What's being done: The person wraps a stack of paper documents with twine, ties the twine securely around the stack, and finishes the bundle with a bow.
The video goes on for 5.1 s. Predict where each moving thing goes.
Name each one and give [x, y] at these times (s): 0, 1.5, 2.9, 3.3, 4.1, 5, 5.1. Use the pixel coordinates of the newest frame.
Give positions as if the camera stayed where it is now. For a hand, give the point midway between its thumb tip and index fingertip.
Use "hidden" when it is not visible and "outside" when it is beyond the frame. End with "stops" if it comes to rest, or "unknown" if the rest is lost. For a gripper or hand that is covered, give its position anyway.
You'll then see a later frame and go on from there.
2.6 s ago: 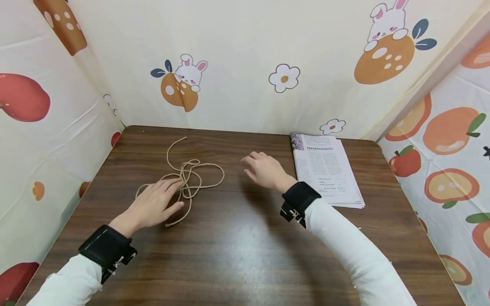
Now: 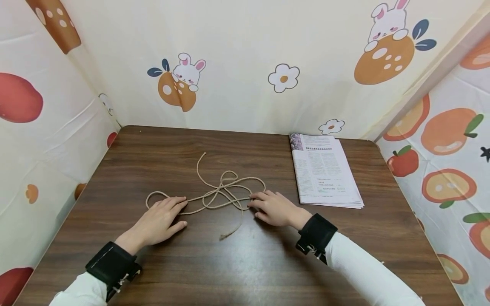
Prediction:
beige twine: [219, 190] [255, 200] [259, 207] [259, 209] [256, 208] [252, 212] [252, 212]
left hand: [185, 213] [202, 217] [194, 224] [169, 220] [139, 211] [217, 219] [224, 219]
right hand: [251, 211] [301, 223] [316, 213] [332, 212] [346, 211] [307, 222] [298, 229]

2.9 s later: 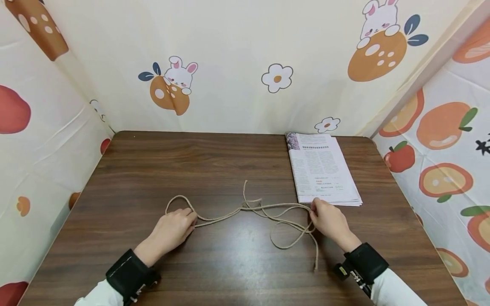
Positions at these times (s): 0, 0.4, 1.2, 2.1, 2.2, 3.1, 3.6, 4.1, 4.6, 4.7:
beige twine: [256, 209] [257, 211] [253, 210] [250, 215] [250, 215] [253, 213] [246, 217] [247, 220] [252, 216] [252, 216]
left hand: [191, 229] [165, 226] [135, 218] [214, 223] [221, 223] [230, 219] [199, 222] [173, 223] [156, 221] [157, 220]
right hand: [314, 213] [330, 211] [344, 210] [306, 222] [296, 230] [297, 239] [327, 226] [346, 221] [362, 221] [360, 220]

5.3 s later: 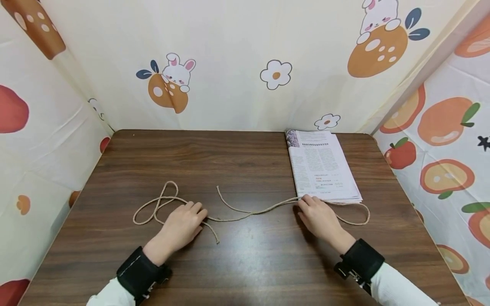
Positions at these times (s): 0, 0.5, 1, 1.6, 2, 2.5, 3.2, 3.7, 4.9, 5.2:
beige twine: [251, 214] [251, 215] [251, 208] [257, 203] stops
left hand: [201, 223] [203, 218] [203, 216] [203, 207] [203, 206] [199, 213] [172, 218] [155, 216] [170, 210] [183, 209]
right hand: [300, 210] [302, 214] [333, 216] [367, 211] [372, 206] [337, 217] [357, 215] [368, 216] [364, 210] [351, 210]

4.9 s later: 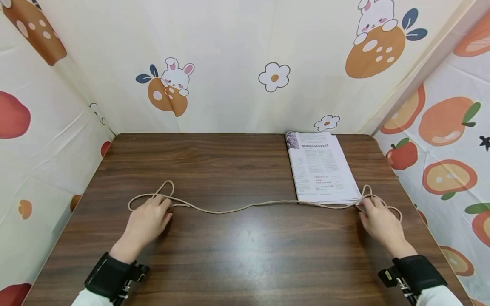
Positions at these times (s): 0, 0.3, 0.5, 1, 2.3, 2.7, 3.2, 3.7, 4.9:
beige twine: [259, 203] [257, 204] [257, 202] [262, 204] [232, 205] stops
left hand: [168, 211] [181, 211] [183, 210] [186, 208] [235, 188] [268, 179] [287, 170] [296, 174] [300, 177]
right hand: [365, 211] [351, 211] [352, 212] [360, 209] [358, 183] [351, 171] [348, 165] [353, 173] [351, 175]

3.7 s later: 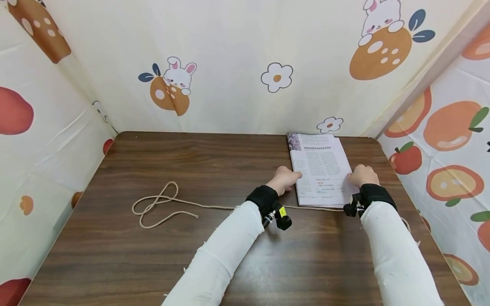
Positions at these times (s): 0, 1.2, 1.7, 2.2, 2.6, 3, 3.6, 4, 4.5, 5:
stack of printed papers: [322, 169] [324, 170] [324, 169] [324, 168] [322, 166] [317, 168] [292, 187] [269, 207] [259, 217] [258, 218]
left hand: [298, 176] [302, 179] [302, 177] [304, 176] [300, 175] [288, 175] [259, 195] [237, 217] [227, 230] [224, 230]

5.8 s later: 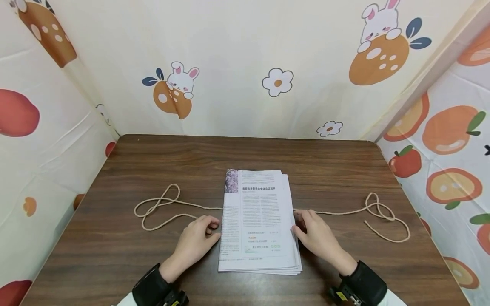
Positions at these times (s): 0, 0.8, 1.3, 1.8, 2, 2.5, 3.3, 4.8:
beige twine: [214, 208] [214, 208] [214, 208] [214, 208] [217, 208] [247, 224] [257, 210] [264, 201]
left hand: [218, 231] [172, 222] [165, 229] [196, 226] [212, 226] [239, 223] [216, 221] [193, 231]
right hand: [295, 222] [293, 226] [287, 230] [273, 232] [264, 232] [253, 229] [288, 205] [359, 165]

